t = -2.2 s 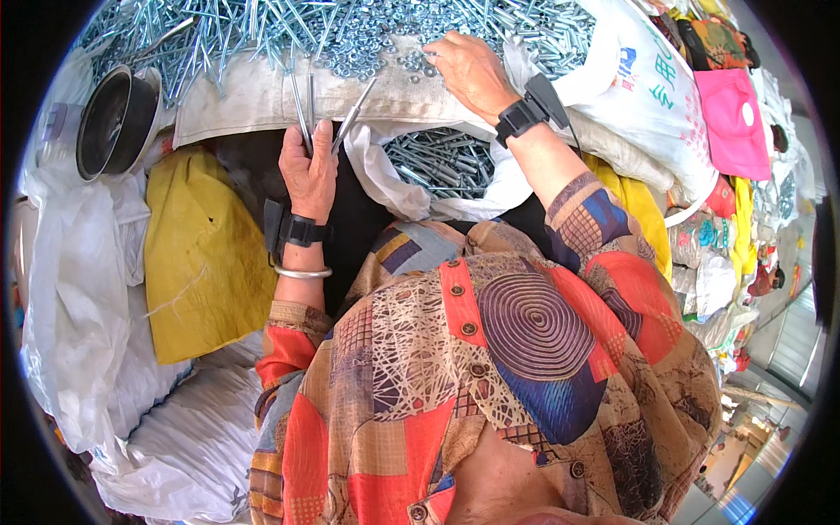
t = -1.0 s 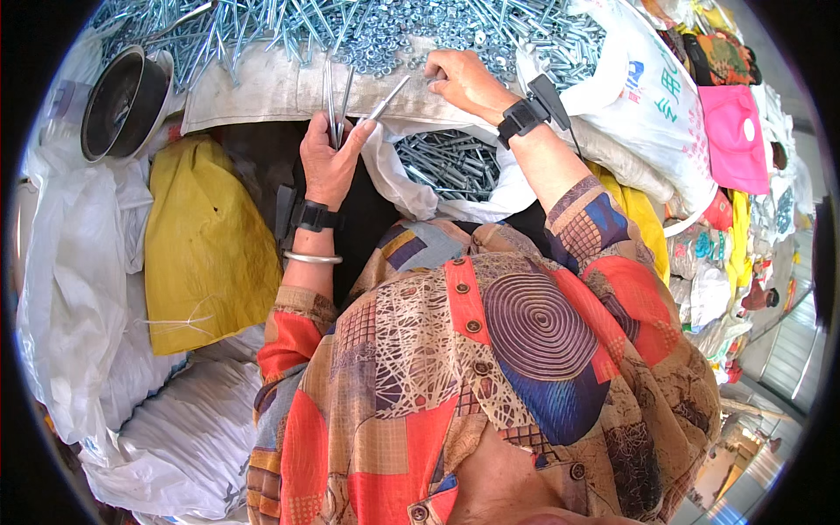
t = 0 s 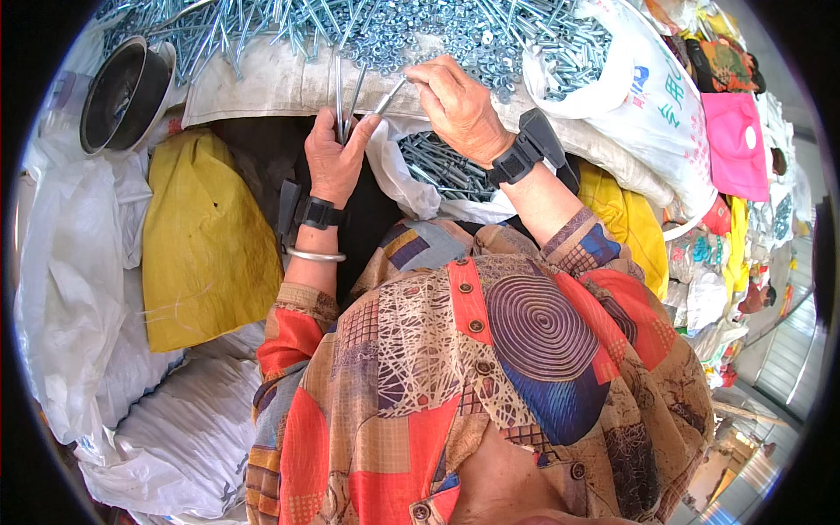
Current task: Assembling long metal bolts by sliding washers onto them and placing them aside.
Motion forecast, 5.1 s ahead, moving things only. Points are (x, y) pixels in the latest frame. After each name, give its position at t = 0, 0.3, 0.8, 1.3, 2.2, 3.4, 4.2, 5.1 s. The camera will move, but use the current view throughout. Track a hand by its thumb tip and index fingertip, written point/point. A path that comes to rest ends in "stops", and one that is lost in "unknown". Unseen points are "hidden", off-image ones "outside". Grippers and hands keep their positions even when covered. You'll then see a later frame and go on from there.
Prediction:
long metal bolt with sleeve: (390, 97) (391, 89) (401, 90) (396, 92) (422, 52) (405, 69) (410, 73) (405, 147)
long metal bolt: (354, 100) (354, 97) (364, 94) (358, 98) (315, 57) (418, 25) (424, 27) (372, 91)
long metal bolt: (339, 93) (339, 92) (347, 90) (341, 93) (309, 52) (402, 21) (407, 21) (368, 85)
small hex nut: hidden hidden (415, 36) (420, 65) hidden hidden hidden hidden
left hand: (375, 117)/(352, 131) (375, 116)/(348, 133) (379, 115)/(357, 131) (378, 118)/(353, 134) (341, 75)/(345, 99) (425, 44)/(395, 43) (425, 47)/(394, 46) (403, 121)/(393, 121)
right hand: (426, 86)/(410, 71) (428, 61)/(420, 47) (417, 40)/(414, 29) (423, 66)/(410, 58) (440, 42)/(427, 39) (389, 75)/(402, 45) (462, 40)/(437, 25) (406, 165)/(408, 169)

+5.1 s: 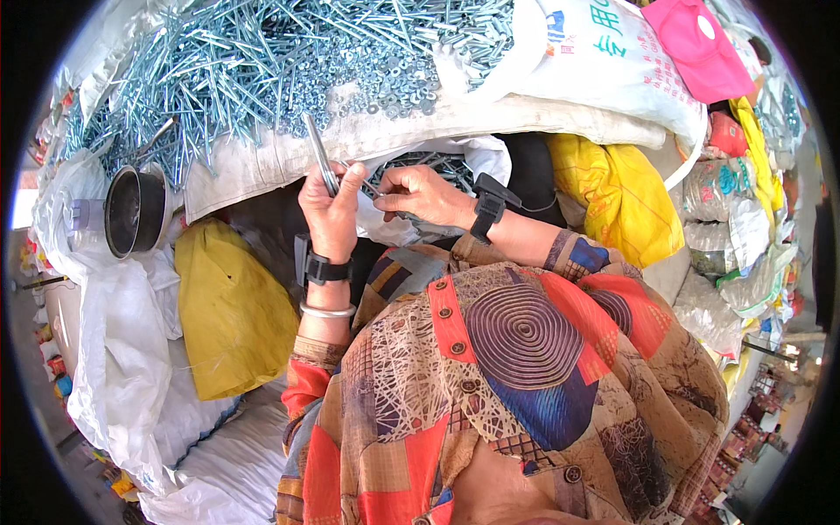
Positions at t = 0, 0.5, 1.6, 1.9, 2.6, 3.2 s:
long metal bolt: (320, 152) (308, 148) (404, 150) (393, 162) (327, 156) (321, 156)
long metal bolt: (315, 148) (301, 148) (361, 167) (359, 164) (301, 161) (302, 162)
short metal sleeve: hidden hidden (417, 121) (397, 153) (328, 167) (324, 172)
left hand: (357, 167)/(348, 171) (306, 171)/(322, 183) (386, 188)/(378, 206) (373, 186)/(373, 203) (316, 182)/(325, 188) (318, 180)/(327, 187)
right hand: (378, 204)/(385, 207) (456, 67)/(454, 64) (420, 121)/(414, 106) (401, 148)/(400, 119) (405, 119)/(401, 116) (393, 128)/(392, 119)

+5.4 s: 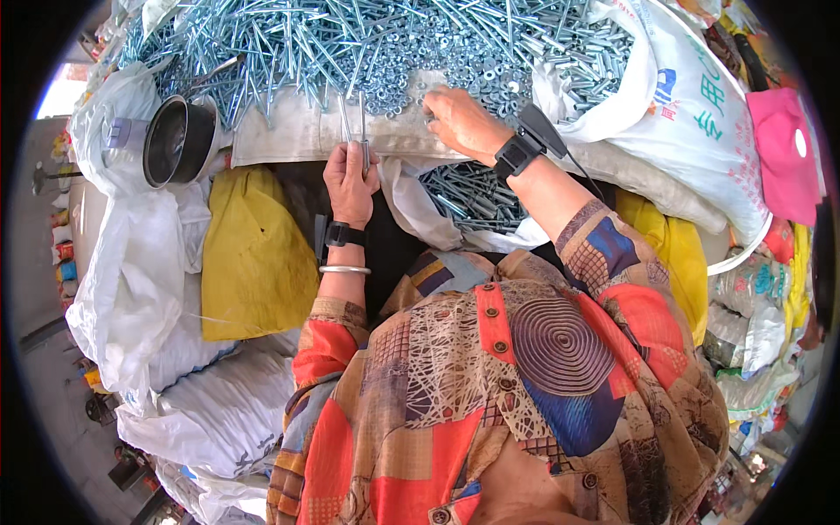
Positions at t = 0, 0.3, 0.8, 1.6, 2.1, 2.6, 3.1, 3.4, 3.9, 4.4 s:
long metal bolt: (364, 126) (362, 124) (363, 124) (388, 119) (411, 123) (401, 124) (405, 123) (406, 124) (399, 123) (399, 121)
long metal bolt: (345, 121) (346, 123) (346, 124) (368, 122) (388, 129) (385, 127) (388, 126) (389, 127) (381, 122) (382, 121)
small metal washer: hidden hidden hidden (440, 106) (428, 97) (409, 101) (399, 143) stops
left hand: (358, 143)/(368, 156) (355, 143)/(366, 153) (359, 143)/(369, 153) (380, 144)/(382, 154) (401, 150)/(396, 164) (398, 148)/(394, 164) (396, 149)/(394, 162) (397, 149)/(393, 164) (385, 146)/(390, 164) (387, 145)/(390, 162)
right hand: (435, 121)/(431, 111) (431, 124)/(430, 112) (432, 133)/(426, 115) (447, 114)/(444, 108) (431, 95)/(432, 90) (419, 113)/(415, 107) (421, 100)/(420, 97) (422, 100)/(421, 99) (445, 72)/(438, 68) (434, 75)/(430, 72)

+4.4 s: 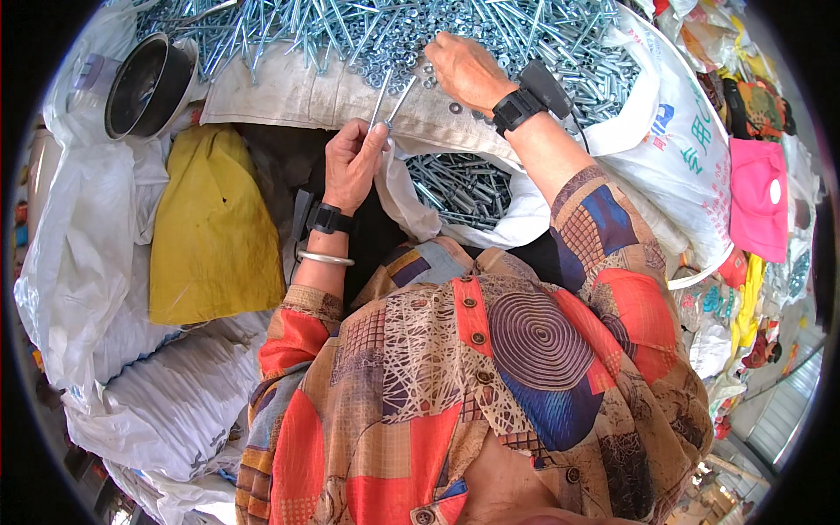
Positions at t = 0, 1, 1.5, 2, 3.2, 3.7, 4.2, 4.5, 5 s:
long metal bolt: (399, 104) (413, 117) (405, 116) (420, 89) (429, 93) (428, 89) (421, 125) hidden hidden
long metal bolt: (381, 100) (391, 114) (372, 101) (426, 43) (441, 45) (437, 44) (415, 72) (426, 121) (438, 138)
left hand: (382, 126)/(380, 146) (393, 135)/(378, 152) (370, 123)/(370, 140) (428, 72)/(424, 63) (448, 69)/(412, 71) (442, 69)/(407, 73) (434, 98)/(404, 108) (438, 143)/(423, 148) (433, 162)/(444, 163)
right hand: (440, 63)/(436, 59) (421, 108)/(419, 111) (403, 117)/(398, 113) (412, 95)/(414, 79) (474, 63)/(447, 50) (465, 64)/(454, 48) (413, 142)/(426, 130) (485, 136)/(492, 133) (568, 109)/(567, 104)

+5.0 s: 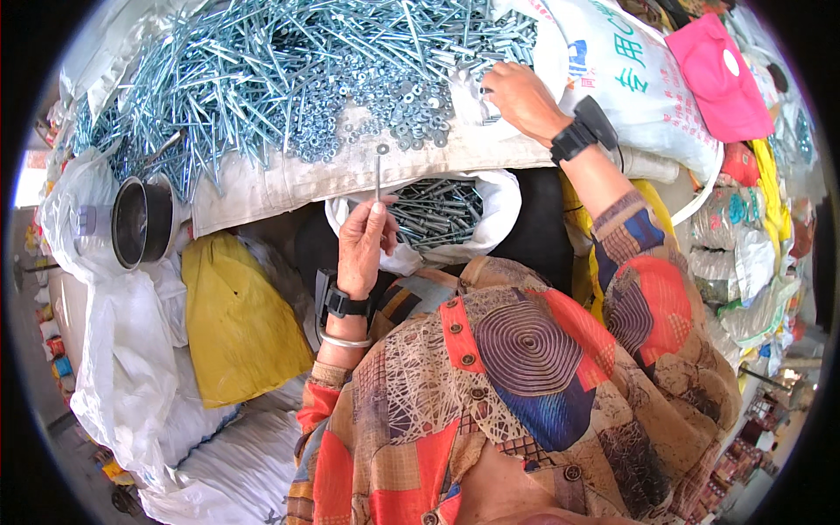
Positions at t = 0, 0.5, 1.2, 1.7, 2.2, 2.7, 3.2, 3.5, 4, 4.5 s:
long metal bolt: (378, 181) (417, 183) (378, 193) (325, 189) (334, 188) (339, 179) (341, 174) stops
short metal sleeve: (487, 89) (426, 143) (376, 202) (322, 201) (330, 203) hidden hidden hidden hidden hidden
small metal washer: hidden hidden hidden hidden (392, 144) (375, 142) (373, 144) (364, 143) (354, 150) (342, 186)
left hand: (380, 204)/(394, 200) (411, 214)/(423, 212) (353, 204)/(377, 193) (304, 207)/(321, 197) (314, 204)/(329, 198) (328, 201)/(333, 197) (333, 200)/(333, 196) (340, 199)/(340, 197) stops
right hand: (491, 97)/(488, 93) (434, 135)/(419, 125) (390, 195)/(383, 182) (376, 144)/(358, 138) (396, 148)/(391, 140) (376, 146)/(375, 138) (375, 146)/(369, 137) (367, 148)/(362, 142) (361, 155)/(353, 148) (358, 152)/(338, 143)

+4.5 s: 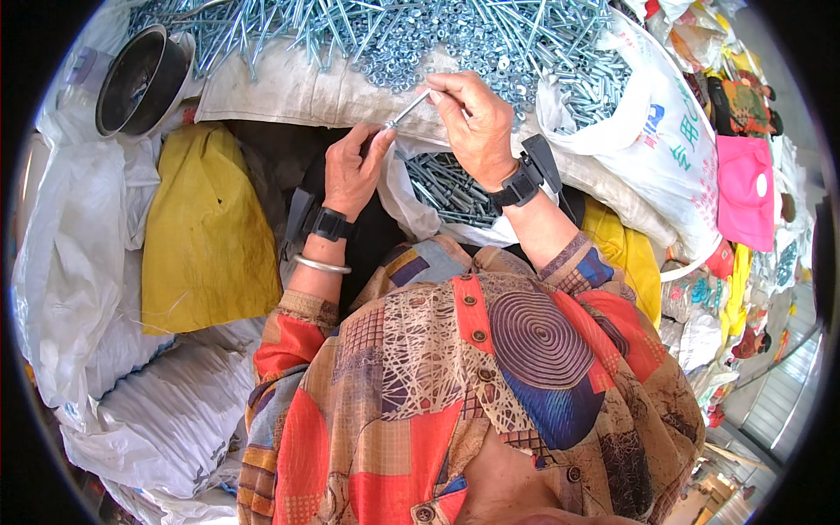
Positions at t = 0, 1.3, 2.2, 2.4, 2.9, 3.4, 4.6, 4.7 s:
long metal bolt: (408, 110) (402, 108) (403, 117) (402, 118) (432, 82) hidden (441, 93) (435, 95)
left hand: (391, 133)/(381, 134) (387, 133)/(379, 128) (398, 139)/(381, 130) (400, 147)/(380, 125) (436, 99)/(426, 66) (459, 90)/(452, 84) (440, 84)/(423, 85) (439, 84)/(422, 85)
right hand: (438, 100)/(428, 81) (430, 90)/(427, 72) (417, 116)/(423, 94) (420, 112)/(422, 91) (445, 96)/(440, 80) (435, 101)/(437, 82) (473, 79)/(459, 55) (471, 80)/(457, 54)

